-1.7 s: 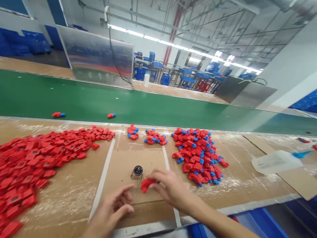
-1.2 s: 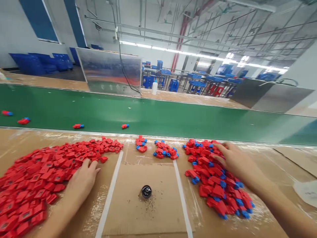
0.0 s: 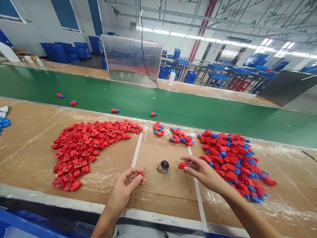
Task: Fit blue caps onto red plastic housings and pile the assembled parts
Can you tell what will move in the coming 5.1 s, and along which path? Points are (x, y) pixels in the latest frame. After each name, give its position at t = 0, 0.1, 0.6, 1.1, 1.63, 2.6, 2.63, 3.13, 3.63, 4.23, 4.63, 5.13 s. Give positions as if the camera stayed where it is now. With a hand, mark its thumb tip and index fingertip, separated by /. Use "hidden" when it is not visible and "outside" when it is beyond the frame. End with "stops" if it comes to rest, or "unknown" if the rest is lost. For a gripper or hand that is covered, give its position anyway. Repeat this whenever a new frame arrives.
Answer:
red housing with blue tip: (183, 165) (183, 164) (173, 164) (171, 165) (171, 173) (165, 189) (165, 188) (166, 191) hidden hidden hidden hidden
red housing with blue tip: (154, 114) (154, 114) (154, 114) (154, 114) (154, 114) (154, 114) (154, 114) (154, 114) (154, 114) (186, 111) (190, 120) (177, 165)
square red plastic cap: (141, 176) (141, 177) (147, 182) (150, 178) (157, 184) (160, 190) (160, 189) (160, 191) hidden hidden hidden hidden
square red plastic cap: hidden hidden hidden hidden hidden hidden hidden hidden hidden (123, 143) (136, 160) (150, 179)
left hand: (142, 174)/(144, 171) (144, 175)/(146, 171) (152, 182)/(152, 181) (153, 180)/(154, 174) (161, 188)/(160, 180) (162, 195)/(165, 193) (162, 195)/(165, 194) (161, 196)/(165, 197) (129, 136)/(127, 132) (126, 143)/(125, 142) (138, 159)/(140, 158) (153, 183)/(153, 174)
right hand: (183, 167)/(181, 162) (183, 166)/(179, 161) (174, 166)/(169, 163) (173, 168)/(170, 167) (174, 176)/(170, 172) (168, 190)/(164, 189) (168, 190)/(164, 190) (167, 195)/(163, 194) (235, 145)/(231, 144) (184, 120)/(185, 118) (190, 130)/(190, 130) (177, 167)/(172, 161)

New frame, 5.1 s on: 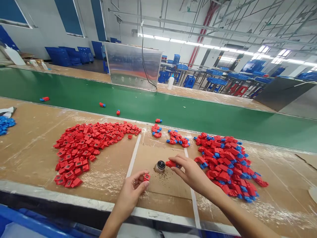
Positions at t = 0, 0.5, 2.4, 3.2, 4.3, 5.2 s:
red housing with blue tip: (171, 163) (167, 165) (264, 187) hidden hidden hidden
red housing with blue tip: (158, 121) (158, 121) (158, 121) (183, 121) (166, 164) (163, 176)
square red plastic cap: (147, 177) (156, 180) hidden hidden hidden hidden
square red plastic cap: hidden hidden hidden (134, 157) (145, 177) (157, 181)
left hand: (150, 180)/(150, 173) (160, 186)/(159, 179) (133, 136)/(132, 135) (137, 157)/(137, 154) (149, 178)/(148, 174) (160, 183)/(159, 179)
right hand: (172, 166)/(168, 160) (167, 167)/(165, 167) (276, 182)/(271, 183) (184, 126)/(184, 126) (169, 166)/(164, 162) (166, 182)/(162, 176)

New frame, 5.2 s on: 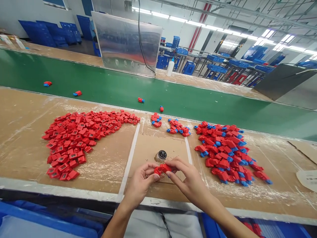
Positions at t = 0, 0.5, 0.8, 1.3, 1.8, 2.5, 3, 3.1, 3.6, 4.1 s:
red housing with blue tip: (166, 168) (164, 172) (163, 175) (237, 170) hidden hidden hidden hidden hidden hidden
red housing with blue tip: (161, 109) (161, 109) (161, 109) (161, 109) (161, 109) (192, 124) (183, 147) (179, 148) (166, 151) (164, 152)
square red plastic cap: (158, 171) (158, 174) (158, 177) (228, 170) hidden hidden hidden hidden hidden hidden
square red plastic cap: hidden hidden hidden hidden hidden (129, 138) (149, 160) (151, 162) (159, 170) (160, 171)
left hand: (161, 174)/(160, 169) (162, 177)/(161, 173) (161, 180)/(162, 179) (147, 151)/(147, 145) (131, 120)/(131, 120) (132, 138)/(133, 136) (153, 164)/(152, 160) (155, 165)/(155, 161) (164, 175)/(163, 170) (164, 176)/(163, 173)
right hand: (168, 172)/(163, 166) (167, 176)/(162, 173) (168, 179)/(161, 178) (221, 179)/(217, 172) unknown

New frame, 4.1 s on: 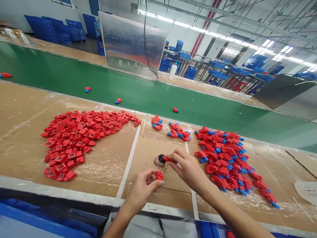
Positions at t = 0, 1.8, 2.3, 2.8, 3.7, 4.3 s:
red housing with blue tip: (176, 110) (176, 110) (192, 109) (199, 115) (174, 157) (168, 159)
square red plastic cap: hidden hidden (130, 136) (137, 163) (157, 175) (159, 176)
left hand: (164, 181)/(162, 177) (138, 124)/(136, 124) (131, 137)/(133, 134) (142, 167)/(141, 164) (161, 181)/(161, 175) (164, 182)/(163, 182)

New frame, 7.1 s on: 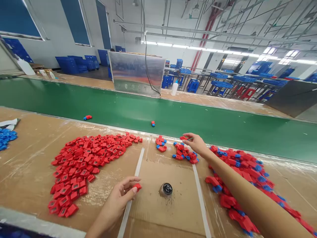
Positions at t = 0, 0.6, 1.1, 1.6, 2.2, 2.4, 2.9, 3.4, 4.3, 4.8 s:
red housing with blue tip: (184, 138) (178, 199) (173, 198) (175, 199) (173, 221) (171, 223) (206, 227) hidden hidden hidden
red housing with blue tip: (153, 124) (153, 124) (153, 124) (153, 124) (153, 124) (153, 124) (153, 124) (153, 124) (192, 139) (180, 196)
square red plastic cap: (137, 187) (161, 211) (161, 206) (165, 212) (167, 215) (166, 217) (190, 219) hidden hidden hidden
square red plastic cap: hidden hidden hidden hidden hidden hidden hidden hidden (139, 175) (153, 206)
left hand: (140, 187)/(140, 181) (166, 220)/(165, 204) (165, 214)/(163, 204) (170, 220)/(167, 212) (171, 224)/(173, 215) (170, 225)/(174, 218) (165, 218)/(167, 199) (140, 141)/(138, 139) (141, 175)/(141, 171) (158, 210)/(155, 193)
right hand: (183, 141)/(183, 138) (177, 192)/(172, 187) (176, 194)/(173, 192) (178, 194)/(174, 189) (174, 218)/(169, 212) (173, 220)/(170, 222) (207, 219)/(200, 214) unknown

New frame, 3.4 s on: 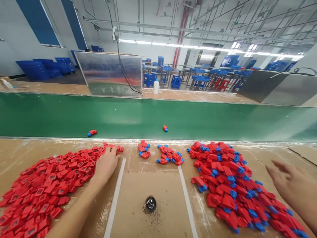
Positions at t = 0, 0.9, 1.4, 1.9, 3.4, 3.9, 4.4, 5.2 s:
red housing with blue tip: (165, 128) (175, 142) (162, 205) (160, 207) outside hidden hidden hidden
red housing with blue tip: (92, 133) (92, 133) (92, 133) (92, 133) (92, 133) (92, 133) (92, 133) (150, 133)
square red plastic cap: hidden (115, 201) (134, 237) (140, 233) outside hidden hidden hidden
left hand: (119, 155)/(118, 151) (117, 201)/(120, 194) outside/(137, 218) outside/(144, 227) outside (129, 165)/(126, 158) (115, 159)/(121, 157) (105, 211)/(116, 209)

